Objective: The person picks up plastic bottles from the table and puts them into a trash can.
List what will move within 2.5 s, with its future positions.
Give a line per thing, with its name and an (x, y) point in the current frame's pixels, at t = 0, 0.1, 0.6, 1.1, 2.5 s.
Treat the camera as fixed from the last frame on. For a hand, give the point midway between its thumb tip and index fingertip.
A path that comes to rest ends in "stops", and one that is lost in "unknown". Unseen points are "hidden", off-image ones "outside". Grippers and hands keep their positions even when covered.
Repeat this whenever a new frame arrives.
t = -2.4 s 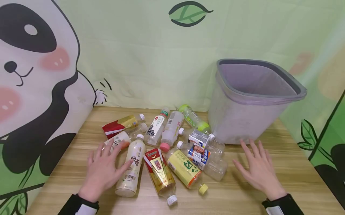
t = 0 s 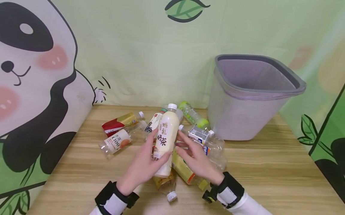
cream milk tea bottle: (167, 141) (168, 140) (179, 139) (199, 108) (241, 59)
right hand: (174, 136) (175, 135) (180, 133) (198, 106) (235, 60)

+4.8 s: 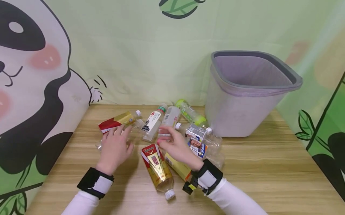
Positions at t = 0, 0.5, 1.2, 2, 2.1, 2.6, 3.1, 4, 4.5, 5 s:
clear C100 bottle with white grapefruit label: (120, 137) (121, 136) (123, 138) (125, 137) (125, 136) (141, 130) (157, 129) (171, 132) (175, 132) (181, 121)
left hand: (133, 133) (126, 131) (129, 134) (129, 133) (130, 131) (142, 126) (155, 126) (164, 132) (162, 133) (161, 132)
right hand: (157, 132) (149, 130) (152, 129) (164, 126) (166, 125) (171, 123) (168, 125) (172, 122) (174, 124) (179, 115)

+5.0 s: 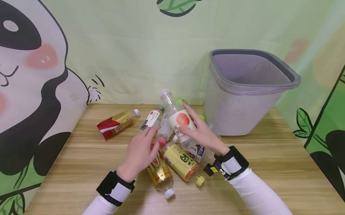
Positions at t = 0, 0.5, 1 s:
clear C100 bottle with white grapefruit label: (180, 120) (192, 92) (223, 51)
right hand: (178, 114) (190, 88) (222, 50)

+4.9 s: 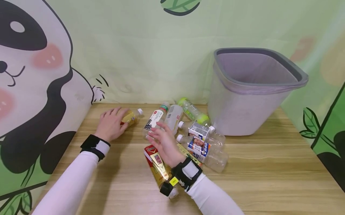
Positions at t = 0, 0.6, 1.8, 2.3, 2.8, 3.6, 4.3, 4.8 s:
gold and red energy drink bottle: (121, 121) (124, 124) (153, 125) (166, 126) (175, 126) (182, 125) (192, 111) (210, 69)
left hand: (130, 115) (130, 121) (152, 119) (161, 121) (165, 124) (167, 127) stops
right hand: (155, 124) (154, 127) (173, 123) (174, 121) (176, 119) (181, 120) (188, 106) (207, 67)

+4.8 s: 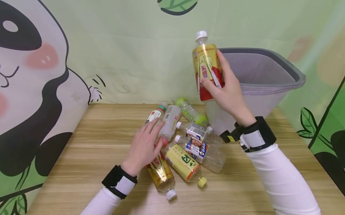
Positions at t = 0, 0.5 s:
gold and red energy drink bottle: (208, 69) (234, 40)
right hand: (205, 68) (234, 41)

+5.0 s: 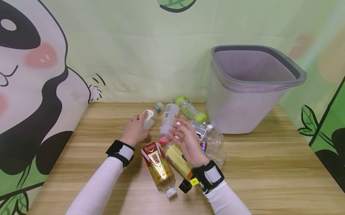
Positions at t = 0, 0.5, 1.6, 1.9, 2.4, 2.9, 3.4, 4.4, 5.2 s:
clear bottle with green neck band: (147, 120) (147, 120) (172, 118) (174, 116) (177, 118) (179, 121) (181, 121) (185, 117) (197, 82)
left hand: (148, 120) (146, 120) (165, 119) (167, 119) (170, 122) (170, 124) (169, 126) stops
right hand: (175, 122) (176, 122) (180, 117) (181, 115) (181, 114) (179, 116) (179, 117) (184, 113) (196, 78)

